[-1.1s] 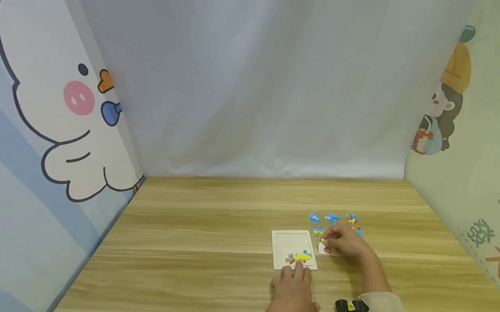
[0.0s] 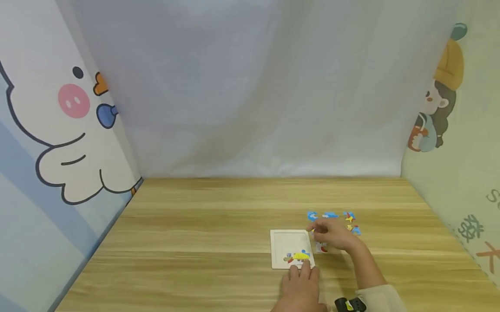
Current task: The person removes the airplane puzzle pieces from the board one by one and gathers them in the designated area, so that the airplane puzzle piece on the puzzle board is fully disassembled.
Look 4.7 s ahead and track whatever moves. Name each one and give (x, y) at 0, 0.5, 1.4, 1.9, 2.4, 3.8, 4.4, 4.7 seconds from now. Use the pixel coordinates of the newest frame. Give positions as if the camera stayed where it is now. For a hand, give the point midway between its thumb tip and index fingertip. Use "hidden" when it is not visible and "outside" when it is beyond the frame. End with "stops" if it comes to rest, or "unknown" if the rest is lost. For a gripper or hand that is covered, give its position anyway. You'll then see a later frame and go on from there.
yellow, red and white puzzle piece: (291, 258) (291, 258) (292, 258) (292, 258) (291, 256) (312, 248) (329, 249) (332, 249)
right hand: (304, 229) (289, 238) (289, 248) (287, 248) (287, 250) (307, 239) (324, 240) (327, 239)

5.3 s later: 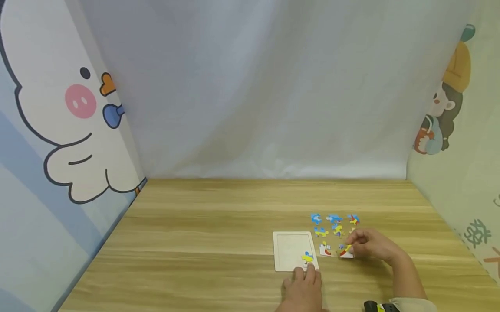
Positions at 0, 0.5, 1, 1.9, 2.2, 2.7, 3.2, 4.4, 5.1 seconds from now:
left hand: (318, 284) (317, 283) (312, 278) (311, 276) (312, 278) (310, 282) (288, 254) (278, 247) (279, 248)
right hand: (340, 242) (342, 241) (339, 240) (338, 240) (338, 239) (337, 235) (328, 236) (303, 250) (301, 255)

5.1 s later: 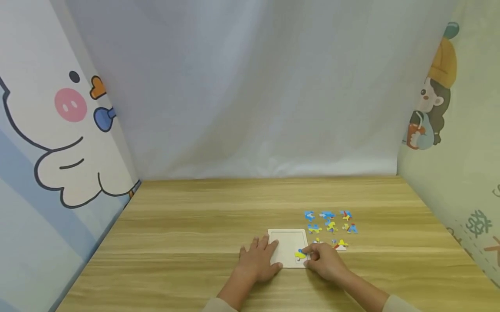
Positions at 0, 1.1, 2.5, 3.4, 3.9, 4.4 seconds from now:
yellow, blue and white puzzle piece: (301, 256) (302, 254) (328, 250) (346, 248) (354, 247) (358, 242)
right hand: (298, 253) (300, 247) (325, 244) (342, 240) (349, 239) (353, 236)

